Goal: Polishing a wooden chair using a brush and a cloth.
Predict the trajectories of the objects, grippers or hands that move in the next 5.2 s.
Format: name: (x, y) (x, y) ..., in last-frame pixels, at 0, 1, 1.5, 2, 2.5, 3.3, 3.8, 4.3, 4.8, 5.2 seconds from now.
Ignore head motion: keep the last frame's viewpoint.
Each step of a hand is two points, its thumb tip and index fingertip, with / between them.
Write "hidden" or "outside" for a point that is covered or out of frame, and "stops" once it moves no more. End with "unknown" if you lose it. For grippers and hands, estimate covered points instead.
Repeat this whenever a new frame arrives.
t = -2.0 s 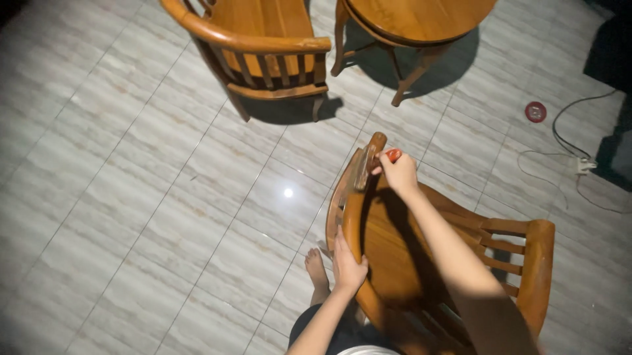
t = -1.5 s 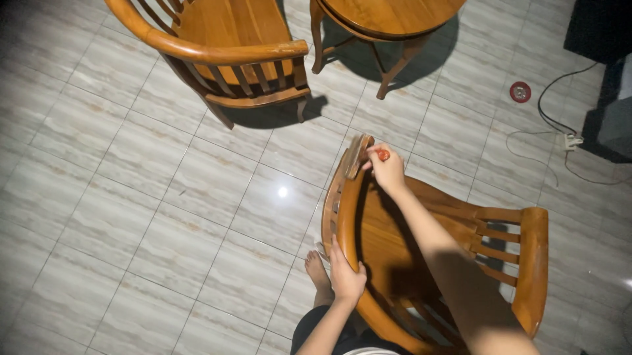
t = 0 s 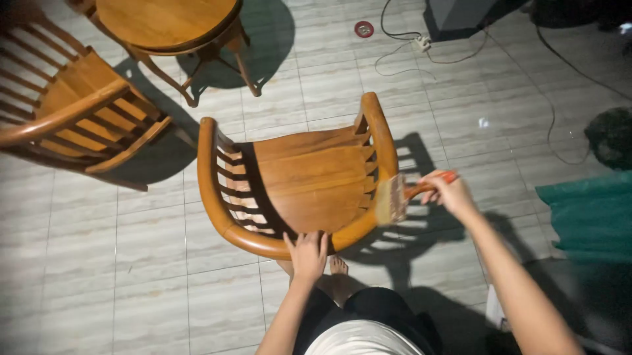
wooden armchair with curved slatted back: (301, 187) (286, 183) (281, 178) (285, 190) (288, 190) (285, 191) (274, 197) (263, 201) (261, 199) (277, 196)
wide paintbrush with orange handle: (409, 194) (370, 234) (358, 239) (371, 242) (384, 251) (384, 256) (333, 270) (279, 281) (315, 271) (346, 260)
left hand: (323, 236)/(317, 234) (324, 214)/(333, 218) (323, 213)/(330, 222) (324, 223)/(329, 231) (328, 225)/(329, 231) (327, 236)/(326, 235) (272, 262)/(273, 247) (245, 275)/(249, 249) (238, 280)/(246, 250) (266, 260)/(263, 244)
right hand: (429, 175)/(421, 182) (404, 228)/(389, 234) (396, 230)/(380, 236) (408, 242)/(391, 246) (418, 251)/(403, 253) (413, 268)/(407, 267) (346, 292)/(344, 287) (303, 294)/(302, 288) (327, 292)/(326, 287) (367, 275)/(364, 271)

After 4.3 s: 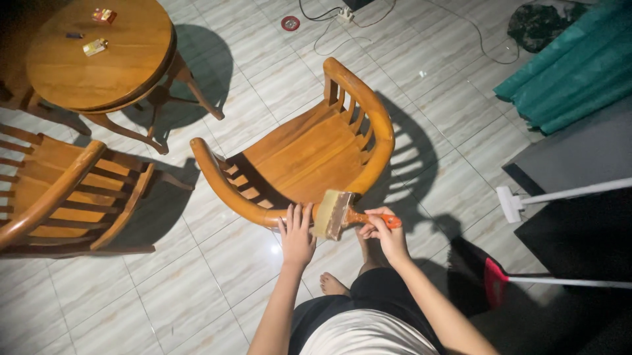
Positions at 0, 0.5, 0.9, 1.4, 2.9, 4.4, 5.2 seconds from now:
wooden armchair with curved slatted back: (301, 158) (299, 155) (316, 143) (345, 126) (329, 107) (289, 111) (334, 113)
wide paintbrush with orange handle: (349, 216) (375, 192) (394, 172) (426, 154) (359, 16) (240, 88) (242, 145)
left hand: (315, 231)/(309, 203) (311, 237)/(308, 204) (328, 207)/(318, 196) (386, 154)/(380, 154) (364, 74)/(353, 89) (306, 73)/(303, 78) (335, 55)/(339, 59)
right hand: (375, 215)/(371, 211) (394, 202)/(390, 200) (419, 173)/(414, 173) (443, 143)/(439, 146) (368, 17)/(365, 17) (226, 85)/(233, 90) (243, 140)/(242, 144)

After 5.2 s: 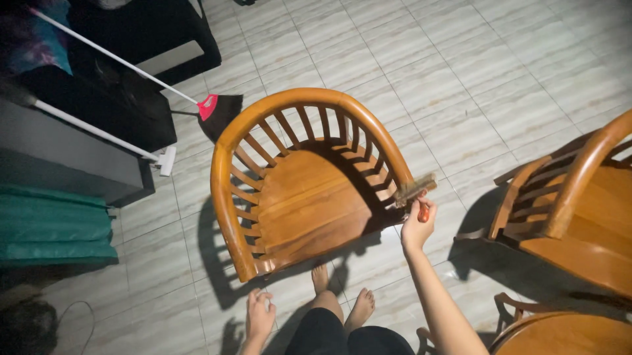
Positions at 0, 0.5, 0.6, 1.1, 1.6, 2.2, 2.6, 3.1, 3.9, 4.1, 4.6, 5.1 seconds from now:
wooden armchair with curved slatted back: (308, 189) (307, 183) (308, 184) (300, 178) (302, 175) (308, 171) stops
wide paintbrush with orange handle: (418, 195) (400, 170) (389, 161) (352, 135) (325, 115) (296, 123) (320, 114) (242, 171) (250, 157) (286, 115) (266, 155) (257, 160)
left hand: (273, 303)/(272, 296) (253, 243)/(224, 222) (249, 236)/(220, 212) (239, 225)/(211, 210) (242, 209)/(221, 210) (245, 207)/(226, 211) (246, 203)/(227, 205) (251, 208)/(231, 205) (252, 202)/(233, 202) stops
right hand: (415, 200)/(418, 198) (395, 178)/(400, 177) (382, 169)/(388, 168) (338, 147)/(344, 144) (315, 131)/(324, 128) (300, 146)/(297, 132) (317, 129)/(324, 121) (250, 182)/(247, 177) (259, 168)/(257, 164) (289, 129)/(289, 122) (279, 166)/(279, 160) (273, 169)/(268, 157)

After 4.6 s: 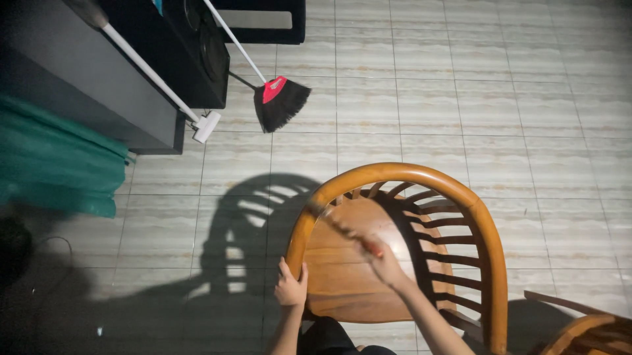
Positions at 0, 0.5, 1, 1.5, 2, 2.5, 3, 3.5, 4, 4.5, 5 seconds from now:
wooden armchair with curved slatted back: (385, 251) (388, 252) (394, 249) (398, 248) (400, 251) (398, 261) (393, 258) (400, 263) (416, 336) outside outside
wide paintbrush with orange handle: (342, 228) (335, 237) (459, 209) (475, 228) (444, 205) (389, 197) (352, 212) (497, 264) (498, 334) outside outside
left hand: (303, 262)/(281, 257) (302, 263)/(280, 257) (300, 262)/(277, 258) (300, 263)/(278, 259) (301, 265)/(278, 260) (302, 265)/(280, 260) (303, 265)/(280, 260) (306, 267)/(282, 261) (297, 309)/(269, 298) outside outside
right hand: (358, 248)/(355, 238) (353, 255)/(349, 238) (465, 220)/(465, 216) (469, 232)/(472, 232) (435, 219)/(437, 214) (390, 218)/(391, 211) (361, 232)/(358, 225) (503, 278)/(503, 274) (503, 348)/(502, 343) outside outside

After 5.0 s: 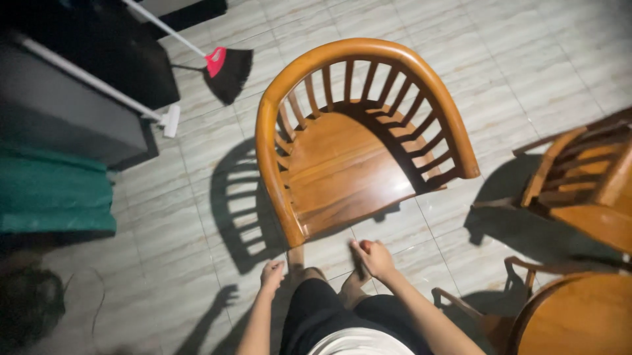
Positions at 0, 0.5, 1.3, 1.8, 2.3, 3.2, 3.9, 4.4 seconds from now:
wooden armchair with curved slatted back: (354, 146) (354, 146) (419, 195) (440, 233) stops
wide paintbrush with orange handle: (362, 258) (393, 291) (400, 306) (400, 309) (282, 221) (173, 114) (119, 45) (124, 46)
left hand: (286, 259)/(285, 262) (316, 217)/(311, 214) (347, 237)/(319, 210) (329, 233)/(312, 214) (253, 238)/(260, 235) (189, 121)/(174, 110) (126, 44)/(115, 35) (124, 39)/(125, 54)
right hand: (351, 242)/(357, 251) (356, 266)/(365, 251) (353, 293)/(369, 279) (367, 279)/(367, 269) (265, 213)/(275, 226) (161, 116)/(176, 118) (114, 8)/(113, 8) outside

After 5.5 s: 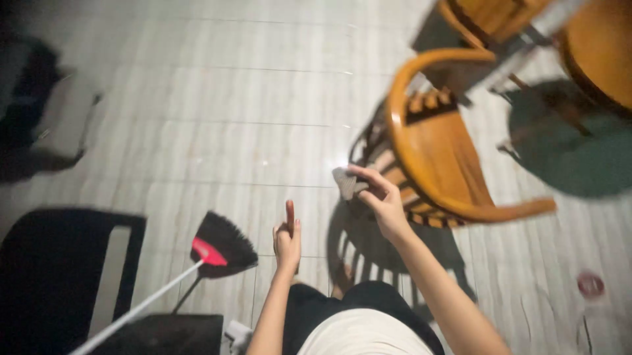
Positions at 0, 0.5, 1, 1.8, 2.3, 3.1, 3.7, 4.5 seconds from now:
wooden armchair with curved slatted back: (439, 153) (439, 153) (439, 153) (439, 153) (445, 145) (435, 141) (433, 140) (438, 146)
wide paintbrush with orange handle: (290, 222) (355, 167) (375, 137) (381, 135) (376, 136) (372, 131) (366, 133) (376, 130)
grey-brown cloth: (349, 182) (412, 176) (409, 151) (419, 169) (424, 182) (435, 196) (502, 215) (533, 211)
left hand: (299, 223)/(296, 228) (363, 171)/(357, 171) (388, 137)/(383, 136) (397, 142)/(383, 137) (391, 137)/(378, 136) (395, 140)/(368, 140) (377, 131)/(363, 142) (396, 135)/(371, 141)
right hand: (359, 194)/(352, 169) (410, 181)/(430, 170) (402, 153)/(415, 146) (437, 183)/(440, 169) (418, 183)/(431, 173) (435, 200)/(439, 183) (492, 209)/(491, 205) (535, 216)/(535, 214)

